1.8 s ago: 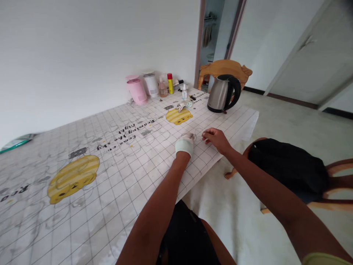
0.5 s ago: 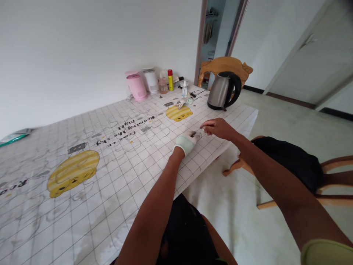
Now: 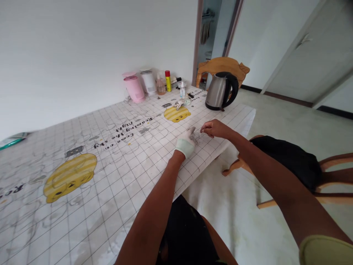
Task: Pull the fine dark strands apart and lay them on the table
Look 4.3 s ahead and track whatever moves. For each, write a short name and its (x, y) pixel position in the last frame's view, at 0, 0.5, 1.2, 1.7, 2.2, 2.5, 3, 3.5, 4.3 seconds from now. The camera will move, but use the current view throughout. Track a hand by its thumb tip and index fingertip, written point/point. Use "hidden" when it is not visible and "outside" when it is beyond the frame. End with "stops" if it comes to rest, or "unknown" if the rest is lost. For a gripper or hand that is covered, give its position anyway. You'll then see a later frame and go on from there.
left hand: (193, 139)/(195, 128) (188, 139)/(191, 125) (193, 139)/(197, 127) (196, 140)/(198, 124) (193, 139)/(192, 126) (196, 139)/(193, 127) (195, 137)/(191, 132) (195, 132)/(194, 130) (193, 133)/(193, 130)
right hand: (201, 132)/(201, 133) (200, 133)/(200, 135) (196, 132)/(198, 136) (195, 130)/(199, 128) (198, 126)/(200, 125) (197, 126)/(196, 125) (193, 127)/(192, 128) (196, 133)/(193, 131) (198, 124)/(200, 126)

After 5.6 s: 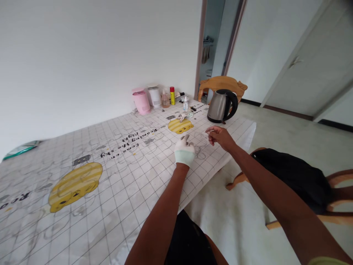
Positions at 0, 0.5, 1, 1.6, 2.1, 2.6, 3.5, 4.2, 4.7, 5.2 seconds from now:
single fine dark strand: (206, 133) (194, 131) (189, 130) (184, 128) (187, 127) (196, 125) (194, 128) (194, 127) (196, 126) (152, 147)
left hand: (190, 143)/(189, 134) (194, 139)/(195, 135) (187, 133)/(194, 133) (189, 135)/(193, 132) (187, 134)/(185, 134) (192, 138)/(192, 136) (188, 140)/(182, 132) (196, 142)/(195, 136) (192, 147)/(193, 145) (124, 167)/(128, 158)
right hand: (207, 133)/(207, 132) (196, 130)/(195, 130) (191, 129)/(190, 130) (186, 128)/(185, 129) (186, 127)/(189, 126) (194, 121)/(193, 122) (197, 128)/(195, 127) (196, 126)/(196, 124) (197, 124)/(197, 124) unknown

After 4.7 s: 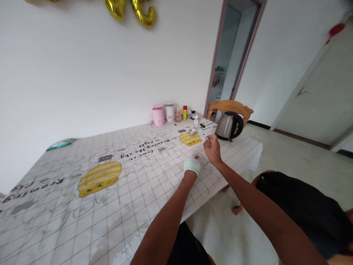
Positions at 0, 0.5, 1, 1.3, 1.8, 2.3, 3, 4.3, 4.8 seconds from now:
single fine dark strand: (205, 139) (170, 151) (111, 170) (105, 174) (108, 166) (113, 171) (109, 177) (114, 178) (115, 178)
left hand: (200, 157)/(201, 156) (147, 163)/(149, 158) (102, 189)/(103, 177) (99, 187)/(101, 177) (104, 180)/(110, 178) (113, 179)/(119, 182) (105, 181)/(111, 179) (112, 182)/(118, 178) (113, 183)/(118, 179)

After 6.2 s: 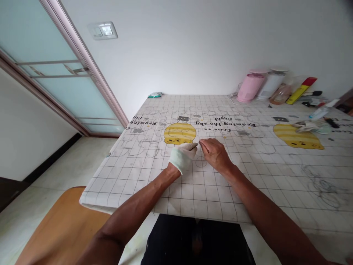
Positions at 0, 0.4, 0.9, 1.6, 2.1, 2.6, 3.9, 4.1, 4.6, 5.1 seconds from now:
single fine dark strand: (199, 142) (198, 145) (208, 137) (202, 140) (200, 141) (199, 143) (202, 148) (202, 147) (199, 150) (202, 149)
left hand: (195, 147)/(200, 147) (195, 149)/(200, 147) (202, 148)/(202, 146) (197, 145)/(200, 144) (196, 145)/(197, 147) (198, 146)/(199, 149) (206, 155)/(206, 156) (202, 152)/(202, 155) (195, 152)/(193, 154) (198, 151)/(198, 153)
right hand: (203, 144)/(200, 149) (203, 147)/(200, 152) (213, 138)/(208, 137) (208, 141)/(204, 141) (206, 143)/(202, 142) (203, 144)/(200, 145) (201, 143)/(201, 144) (203, 143)/(202, 144) (204, 148)/(206, 151) (205, 149)/(205, 151)

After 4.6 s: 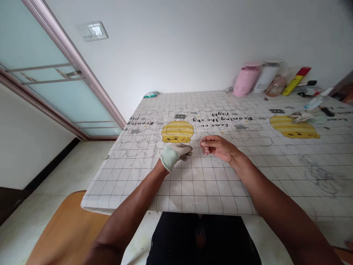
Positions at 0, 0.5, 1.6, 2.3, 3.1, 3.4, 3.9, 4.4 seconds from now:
single fine dark strand: (197, 146) (200, 145) (194, 152) (192, 144) (195, 147) (195, 140) (194, 139) (193, 143)
left hand: (193, 148)/(192, 150) (196, 147)/(196, 150) (193, 144)/(194, 142) (190, 146)/(193, 150) (192, 150)/(194, 155) (190, 145)/(193, 150) stops
right hand: (202, 144)/(203, 147) (202, 144)/(203, 147) (195, 159)/(197, 158) (196, 146)/(195, 146) (199, 148)/(199, 156) (199, 143)/(197, 141) (199, 143)/(194, 139) (198, 146)/(190, 147)

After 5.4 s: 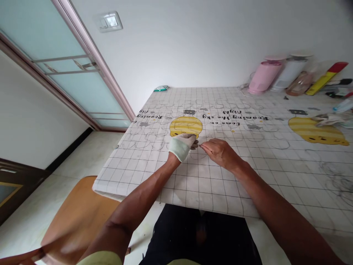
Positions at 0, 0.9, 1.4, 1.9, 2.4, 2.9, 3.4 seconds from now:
single fine dark strand: (199, 144) (200, 141) (192, 156) (194, 164) (196, 173) (194, 177) (190, 180)
left hand: (196, 136)/(198, 140) (194, 140)/(195, 143) (194, 149)/(194, 153) (184, 158)/(186, 157) (191, 178)/(195, 176) (192, 183)/(198, 186) (189, 170)/(193, 168)
right hand: (202, 147)/(207, 154) (207, 144)/(201, 146) (195, 164)/(192, 168) unknown

